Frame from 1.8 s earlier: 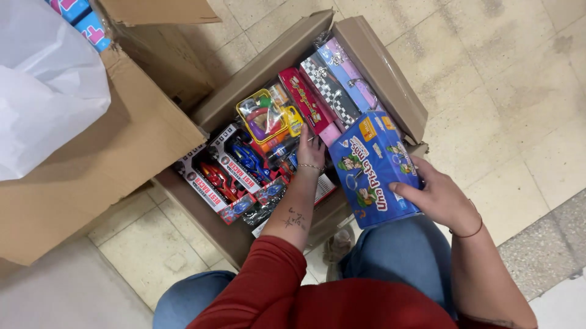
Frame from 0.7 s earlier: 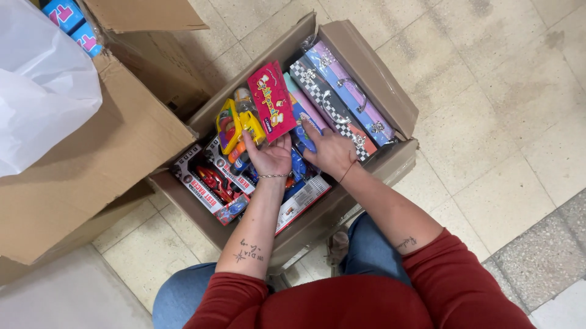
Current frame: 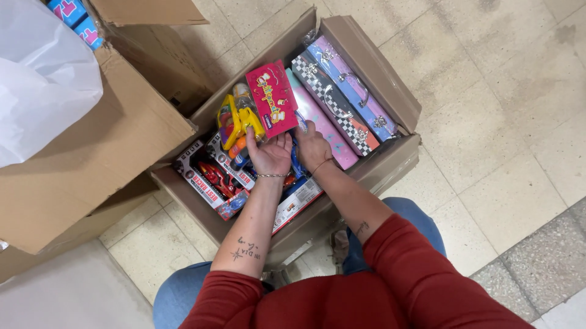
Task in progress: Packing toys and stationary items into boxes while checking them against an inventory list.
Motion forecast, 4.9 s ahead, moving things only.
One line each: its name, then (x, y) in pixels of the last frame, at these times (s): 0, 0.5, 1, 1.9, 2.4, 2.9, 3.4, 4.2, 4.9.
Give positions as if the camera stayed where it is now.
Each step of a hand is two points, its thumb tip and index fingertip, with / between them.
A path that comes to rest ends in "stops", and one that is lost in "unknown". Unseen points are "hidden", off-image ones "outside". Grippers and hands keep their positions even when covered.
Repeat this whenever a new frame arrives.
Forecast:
toy food pack with yellow basket: (256, 110) (256, 108) (255, 111) (265, 119) stops
left hand: (247, 130)/(270, 121) (251, 128)/(271, 120) (261, 130)/(276, 124) (322, 154)/(320, 147) (324, 154)/(324, 145) (307, 172)/(311, 165) (288, 166)/(291, 157) (321, 159)/(321, 152) (320, 160)/(317, 148)
right hand: (297, 148)/(296, 120) (299, 139)/(297, 122) (298, 142)/(295, 117) (299, 135)/(301, 116) (300, 134)/(304, 131) (297, 139)/(303, 130) (298, 148)/(303, 136) (299, 141)/(301, 119) (298, 143)/(302, 133)

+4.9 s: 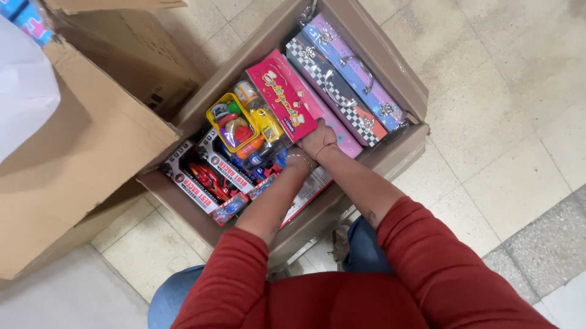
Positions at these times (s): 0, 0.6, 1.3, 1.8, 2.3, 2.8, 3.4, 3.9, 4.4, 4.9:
toy food pack with yellow basket: (263, 112) (263, 112) (269, 116) (263, 120) (256, 142) stops
boxed blue race car: (236, 163) (236, 163) (236, 163) (236, 163) (236, 163) (246, 160) (242, 164) (236, 169) (215, 174) (204, 182)
boxed red race car: (205, 181) (205, 181) (205, 181) (207, 180) (210, 178) (219, 176) (213, 181) (224, 176) (217, 175) (228, 166)
left hand: (320, 155)/(316, 144) (304, 168)/(300, 161) (268, 170)/(247, 154) (272, 199)/(266, 177) (247, 211)/(238, 191) (248, 209)/(248, 197) (243, 218)/(235, 199) (254, 207)/(255, 196) (249, 212)/(250, 199) (259, 195)/(258, 185)
right hand: (297, 139)/(300, 128) (303, 142)/(309, 119) (311, 111)/(310, 108) (322, 112)/(319, 103) (314, 169)/(329, 170) (287, 182)/(303, 164) (286, 185)/(297, 165) (283, 183)/(299, 173) (291, 175)/(303, 166) (290, 172)/(298, 164)

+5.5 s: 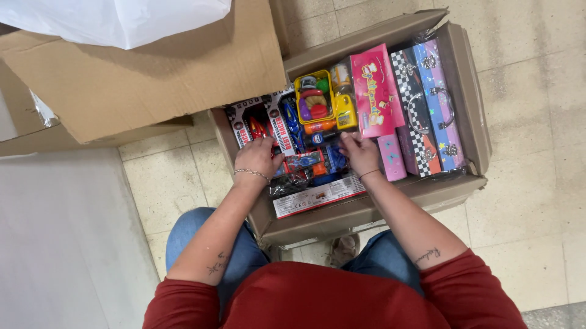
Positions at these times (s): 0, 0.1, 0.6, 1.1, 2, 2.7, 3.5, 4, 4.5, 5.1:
toy food pack with yellow basket: (342, 101) (353, 100) (349, 165) (323, 197) (309, 187) (307, 192) (303, 176) stops
toy food pack with red basket: hidden hidden (367, 93) (367, 93) (367, 93) (367, 93) (353, 139) (328, 183) (307, 196) (300, 193)
boxed red race car: (253, 130) (257, 130) (266, 131) stops
left hand: (282, 156)/(272, 142) (282, 153)/(273, 142) (316, 196)/(318, 142) (293, 184)/(287, 179) (289, 204)/(289, 201) (304, 191)/(299, 182) (325, 169)/(324, 128) (300, 182)/(301, 171) (293, 210)/(286, 179) (288, 225)/(295, 177)
right hand: (343, 135)/(341, 137) (352, 132)/(351, 134) (393, 162)/(394, 160) (346, 177)/(345, 175) (324, 199)/(327, 168) (362, 130)/(364, 142) (403, 114)/(399, 124) (353, 150)/(363, 131) (315, 187)/(320, 178) (313, 209)/(325, 172)

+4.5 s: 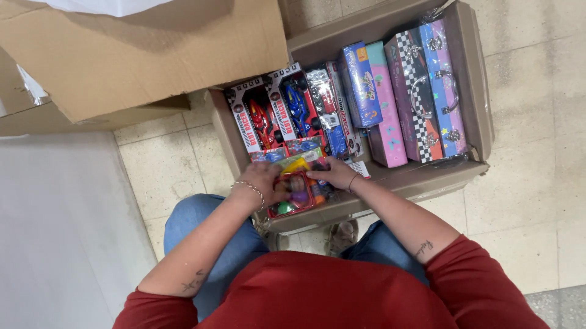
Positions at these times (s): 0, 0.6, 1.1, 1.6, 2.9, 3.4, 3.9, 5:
toy food pack with red basket: (300, 185) (294, 182) (295, 180) (303, 177) (370, 140) (367, 140) (367, 143) (370, 150)
left hand: (286, 198)/(279, 167) (282, 214)/(289, 164) (278, 219)/(278, 165) (295, 203)/(277, 149) (365, 152)/(360, 125) (362, 137)/(361, 128) (337, 181)/(339, 170) (309, 155)/(317, 143)
right hand: (309, 175)/(314, 166) (307, 197)/(319, 160) (303, 186)/(316, 154) (313, 178)/(316, 154) (374, 151)/(391, 137) (371, 139)/(381, 137) (370, 155)/(380, 136) (349, 121)/(352, 93)

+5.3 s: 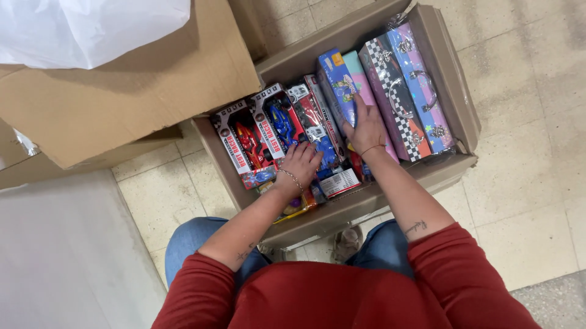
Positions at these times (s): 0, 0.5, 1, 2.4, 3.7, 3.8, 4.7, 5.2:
blue Una Pista Más board game box: (340, 89) (376, 59) (383, 58) (342, 94) (359, 94) (370, 77) (426, 46) (423, 48)
boxed blue race car: (279, 122) (279, 122) (279, 122) (279, 122) (279, 127) (276, 124) (315, 104) (315, 101)
left hand: (312, 171)/(320, 151) (316, 171)/(322, 160) (317, 175)/(323, 165) (327, 163)/(329, 148) (277, 139)/(243, 119) (278, 143)/(246, 120) (309, 119)/(293, 104) (309, 117)/(294, 102)
right hand: (344, 127)/(356, 95) (392, 106)/(416, 74) (400, 102)/(428, 75) (371, 114)/(373, 99) (381, 112)/(399, 93) (401, 104)/(418, 87) (458, 92)/(455, 80) (453, 92)/(449, 82)

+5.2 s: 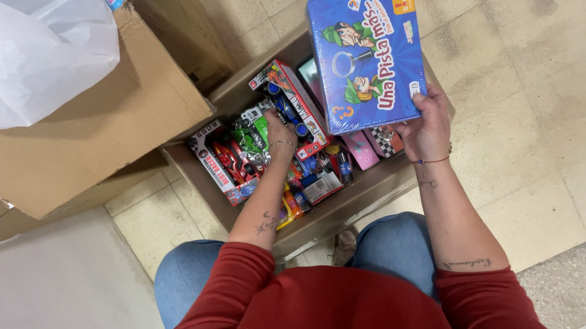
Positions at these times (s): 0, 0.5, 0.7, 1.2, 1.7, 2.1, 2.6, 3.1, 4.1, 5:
blue Una Pista Más board game box: (368, 62) (360, 64) (358, 63) (370, 58) (342, 86) (352, 75) (404, 53) (398, 57) (399, 52) (286, 159)
boxed blue race car: (291, 110) (301, 97) (300, 100) (297, 101) (267, 122) stops
boxed red race car: (224, 161) (224, 161) (224, 161) (224, 161) (210, 157) (224, 153) (256, 158) (304, 107) (301, 118) (301, 118)
left hand: (289, 125)/(273, 111) (300, 117)/(288, 106) (300, 124)/(283, 104) (331, 135)/(320, 109) (267, 152)/(261, 138) (237, 152)/(196, 137) (262, 152)/(230, 134) (328, 116)/(296, 100) (317, 116)/(311, 109) (265, 173)/(266, 168)
right hand: (420, 98)/(418, 86) (412, 97)/(411, 86) (412, 98)/(410, 86) (415, 97)/(410, 81) (389, 108)/(391, 92) (394, 105)/(398, 88) (448, 95)/(434, 80) (443, 99)/(431, 82) (444, 94)/(433, 74) (321, 177)/(322, 155)

